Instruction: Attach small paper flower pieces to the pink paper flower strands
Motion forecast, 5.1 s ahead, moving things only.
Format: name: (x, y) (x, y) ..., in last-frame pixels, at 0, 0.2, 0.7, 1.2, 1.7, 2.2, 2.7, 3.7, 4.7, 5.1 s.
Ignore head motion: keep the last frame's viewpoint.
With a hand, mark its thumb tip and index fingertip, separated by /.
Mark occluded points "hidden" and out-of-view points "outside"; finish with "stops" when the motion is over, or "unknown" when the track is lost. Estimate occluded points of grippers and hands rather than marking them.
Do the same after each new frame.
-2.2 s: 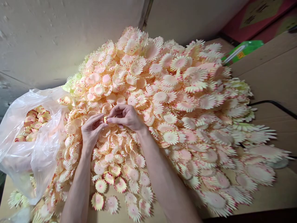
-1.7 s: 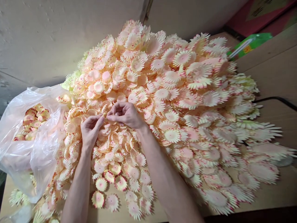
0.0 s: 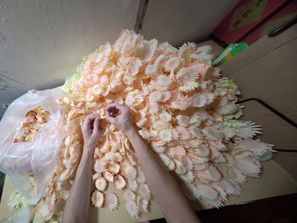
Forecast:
left hand: (99, 118)/(99, 119) (102, 120)/(102, 119) (99, 119)/(99, 119) (106, 123)/(102, 121) (101, 121)/(100, 124) stops
right hand: (106, 114)/(105, 112) (105, 117)/(104, 112) (105, 115)/(103, 112) (104, 117)/(104, 115) (103, 116)/(103, 113) (101, 122)/(101, 113) (103, 120)/(106, 114) stops

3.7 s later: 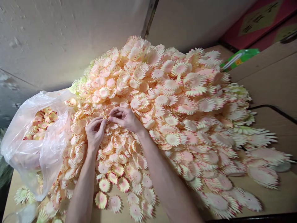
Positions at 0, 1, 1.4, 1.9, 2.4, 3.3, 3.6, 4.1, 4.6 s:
small stack of paper flower pieces: (106, 118) (107, 118) (107, 118) (107, 118) (107, 118) (100, 121) (104, 117) (106, 116) (102, 118)
left hand: (107, 121)/(107, 121) (106, 120)/(107, 120) (106, 121)/(107, 120) (105, 120)/(106, 121) (103, 119)/(104, 120) (96, 119)/(98, 120) (101, 119)/(101, 119) (103, 120)/(105, 121) (98, 119)/(99, 119)
right hand: (109, 120)/(110, 117) (109, 121)/(109, 116) (109, 122)/(109, 117) (110, 122)/(111, 117) (113, 120)/(111, 121) (118, 110)/(124, 114) (113, 116)/(121, 112) (111, 116)/(113, 118) (117, 108)/(123, 109)

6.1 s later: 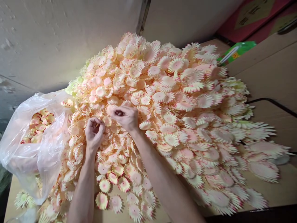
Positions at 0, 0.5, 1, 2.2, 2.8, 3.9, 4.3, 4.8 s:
left hand: (104, 123)/(98, 124) (101, 121)/(99, 117) (104, 122)/(103, 118) (104, 121)/(102, 118) (105, 122)/(103, 118) (106, 122)/(103, 117) (104, 122)/(100, 116) (101, 120)/(95, 118)
right hand: (114, 110)/(114, 113) (105, 124)/(105, 119) (107, 123)/(108, 118) (107, 124)/(109, 118) (107, 124)/(110, 119) (107, 124)/(110, 119) (108, 124)/(111, 119) (110, 121)/(108, 122)

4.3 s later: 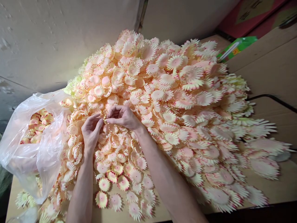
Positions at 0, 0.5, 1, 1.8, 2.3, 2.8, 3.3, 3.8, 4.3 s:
left hand: (103, 121)/(99, 115) (100, 120)/(94, 118) (102, 120)/(96, 118) (98, 120)/(99, 120) (100, 120)/(100, 120) (105, 121)/(101, 120) (104, 120)/(103, 123) (105, 120)/(103, 125) (106, 122)/(106, 126)
right hand: (107, 123)/(110, 118) (109, 120)/(107, 121) (104, 121)/(106, 119) (108, 116)/(110, 116) (110, 116)/(106, 119) (107, 118)/(107, 118) (109, 116)/(110, 119) (108, 113)/(110, 116) (109, 117)/(107, 115)

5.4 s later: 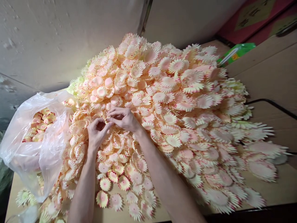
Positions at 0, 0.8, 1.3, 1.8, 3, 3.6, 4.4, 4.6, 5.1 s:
left hand: (111, 122)/(107, 125) (100, 120)/(101, 125) (103, 121)/(103, 121) (104, 120)/(104, 124) (104, 119)/(104, 124) (101, 119)/(101, 124) (104, 119)/(104, 124) (104, 119)/(103, 124) (105, 120)/(104, 126)
right hand: (107, 119)/(107, 121) (118, 105)/(123, 105) (108, 123)/(107, 118) (108, 123)/(107, 118) (108, 126)/(107, 119) (111, 117)/(113, 114) (109, 124)/(111, 118) (109, 125)/(111, 119) (111, 116)/(113, 113)

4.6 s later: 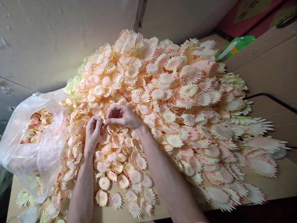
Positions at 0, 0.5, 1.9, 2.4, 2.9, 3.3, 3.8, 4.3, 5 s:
left hand: (102, 119)/(101, 124) (103, 119)/(102, 125) (100, 119)/(101, 123) (100, 120)/(99, 125) (103, 122)/(97, 128) (104, 121)/(98, 123) (107, 124)/(99, 125) (102, 121)/(95, 123) (105, 122)/(97, 125)
right hand: (107, 124)/(109, 118) (108, 115)/(110, 112) (106, 121)/(107, 122) (108, 118)/(109, 118) (109, 118)/(110, 116) (109, 120)/(107, 122) (109, 116)/(109, 117) (107, 115)/(111, 112) (107, 114)/(109, 119)

